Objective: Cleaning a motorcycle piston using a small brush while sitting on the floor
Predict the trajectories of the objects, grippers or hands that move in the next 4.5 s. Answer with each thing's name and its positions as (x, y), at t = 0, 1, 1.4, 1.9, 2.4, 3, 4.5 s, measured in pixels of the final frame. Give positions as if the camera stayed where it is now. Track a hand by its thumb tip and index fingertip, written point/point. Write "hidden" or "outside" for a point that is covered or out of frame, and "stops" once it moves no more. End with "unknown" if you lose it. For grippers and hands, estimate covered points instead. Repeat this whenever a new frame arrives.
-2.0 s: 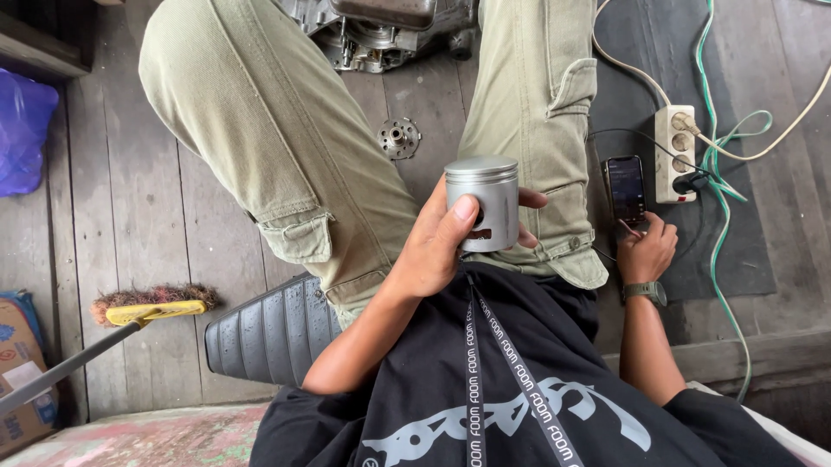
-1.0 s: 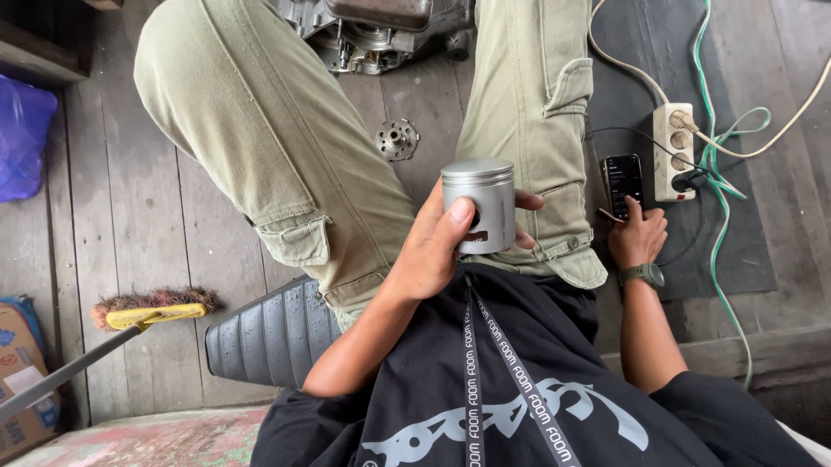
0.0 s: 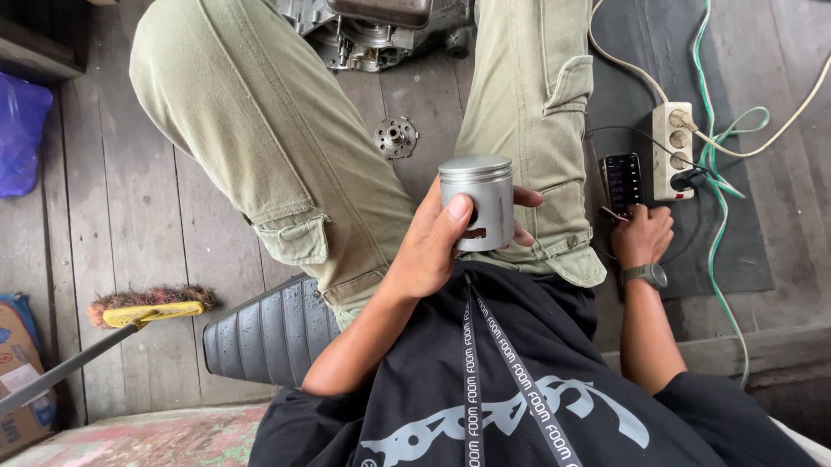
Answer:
small reddish-brown abrasive strip: (614, 214) (623, 216) (613, 231) (613, 232) (612, 231) stops
right hand: (628, 221)/(633, 209) (638, 225)/(639, 205) (623, 241)/(634, 217) stops

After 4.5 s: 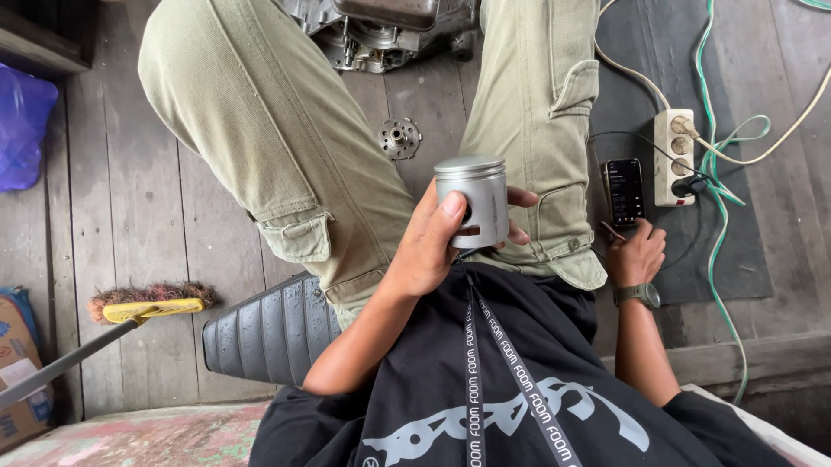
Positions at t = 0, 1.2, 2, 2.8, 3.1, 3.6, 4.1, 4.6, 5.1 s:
small reddish-brown abrasive strip: (613, 231) (617, 204) (621, 192) (616, 225) (615, 218) (622, 210) (621, 213) (608, 234) (613, 229)
right hand: (623, 242)/(639, 222) (626, 212)/(640, 184) (635, 199)/(647, 171) (627, 233)/(640, 209) (625, 227)/(640, 201) (632, 218)/(644, 193) (631, 221)/(641, 205) (617, 244)/(631, 224) (622, 238)/(642, 220)

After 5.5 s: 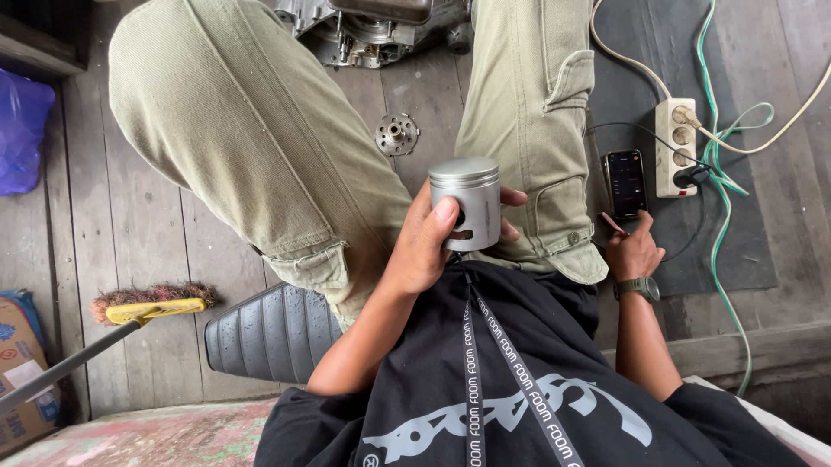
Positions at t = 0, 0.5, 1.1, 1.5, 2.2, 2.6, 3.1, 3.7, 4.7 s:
small reddish-brown abrasive strip: (613, 223) (616, 222) (613, 197) (601, 175) (590, 170) (517, 180) (500, 216) (623, 199) (625, 223)
left hand: (448, 205)/(488, 174) (449, 205)/(487, 174) (448, 208)/(487, 177) (448, 209)/(486, 178) (459, 198)/(484, 177) (442, 191)/(465, 179) (456, 191)/(476, 160) stops
right hand: (622, 234)/(640, 214) (624, 230)/(641, 208) (625, 203)/(633, 176) (611, 182)/(614, 155) (589, 185)/(610, 155) (543, 182)/(547, 177) (530, 198)/(532, 192) (616, 194)/(649, 182) (624, 234)/(654, 208)

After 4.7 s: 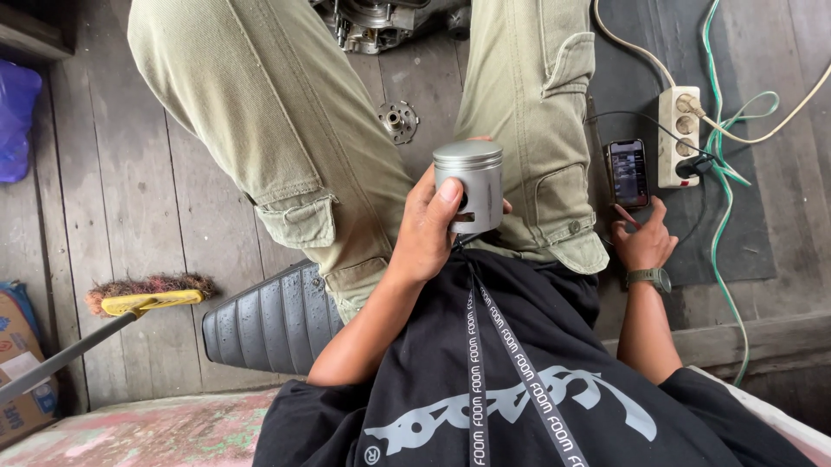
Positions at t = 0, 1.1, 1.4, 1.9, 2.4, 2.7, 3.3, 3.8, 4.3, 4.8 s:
small reddish-brown abrasive strip: (625, 214) (622, 217) (623, 216) (631, 216) (637, 204) (612, 175) (611, 196) (597, 207) (606, 201) (607, 203)
left hand: (451, 186)/(481, 145) (449, 188)/(481, 146) (449, 187)/(479, 145) (448, 187)/(478, 146) (449, 187)/(478, 144) (467, 174)/(475, 131) (447, 172)/(465, 134) (447, 174)/(465, 136) (445, 177)/(468, 137) (446, 179)/(472, 140)
right hand: (623, 225)/(654, 199) (628, 231)/(649, 202) (629, 229)/(647, 201) (639, 229)/(662, 199) (639, 212)/(658, 186) (611, 187)/(635, 157) (621, 209)/(651, 189) (607, 215)/(635, 194) (615, 209)/(632, 190) (619, 209)/(629, 190)

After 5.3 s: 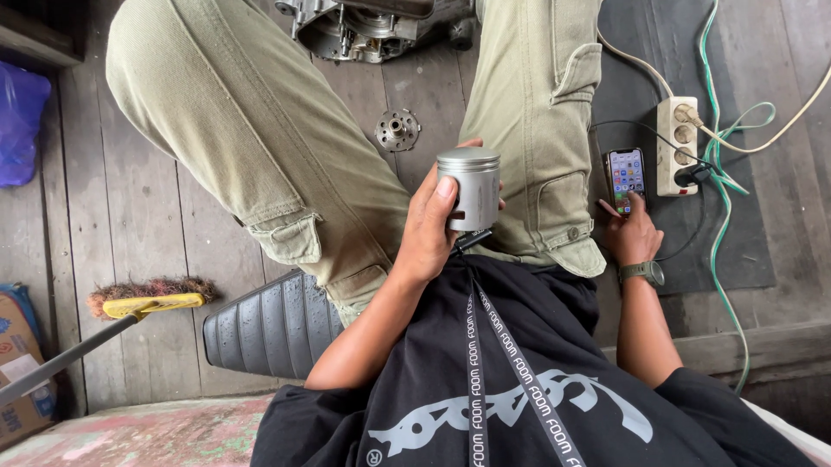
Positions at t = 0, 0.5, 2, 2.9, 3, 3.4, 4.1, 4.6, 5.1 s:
small reddish-brown abrasive strip: (609, 209) (621, 168) (499, 207) (504, 179) (479, 212) (510, 173) (500, 166) (492, 177) (646, 202)
left hand: (447, 184)/(475, 146) (457, 181)/(470, 142) (443, 184)/(469, 142) (445, 185)/(466, 138) (443, 185)/(469, 134) (425, 185)/(460, 132) (422, 191)/(460, 138) (422, 194)/(459, 136) (441, 198)/(475, 142)
right hand: (620, 215)/(630, 193) (625, 177)/(640, 171) (524, 211)/(526, 196) (538, 187)/(530, 168) (516, 212)/(504, 194) (541, 178)/(536, 163) (534, 176)/(527, 159) (528, 182)/(513, 167) (656, 210)/(656, 183)

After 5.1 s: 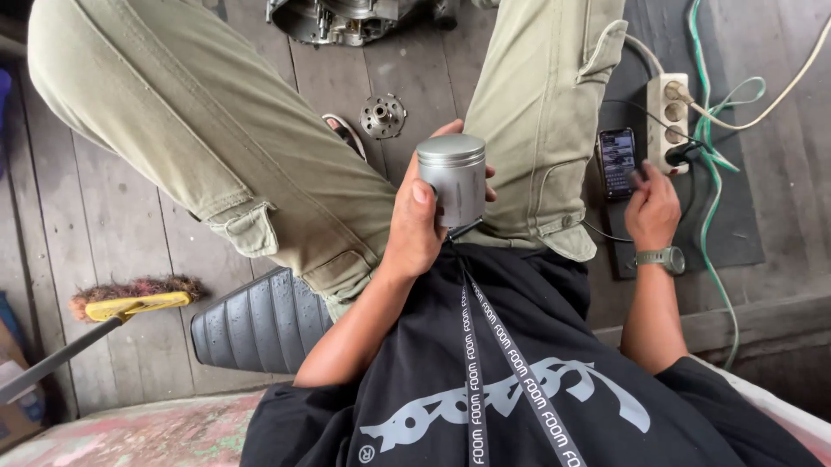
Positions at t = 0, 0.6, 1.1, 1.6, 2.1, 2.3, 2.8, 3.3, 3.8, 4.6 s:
small reddish-brown abrasive strip: (636, 180) (603, 210) (601, 205) (604, 205) (615, 204) (614, 204) (611, 200) (599, 203) (609, 206) (614, 203)
right hand: (646, 189)/(647, 161) (591, 204)/(620, 177) (617, 202)/(615, 175) (624, 204)/(625, 176) (631, 206)/(633, 178) (629, 207)/(633, 178) (626, 202)/(629, 173) (615, 201)/(611, 175) (618, 205)/(626, 181) (624, 205)/(636, 175)

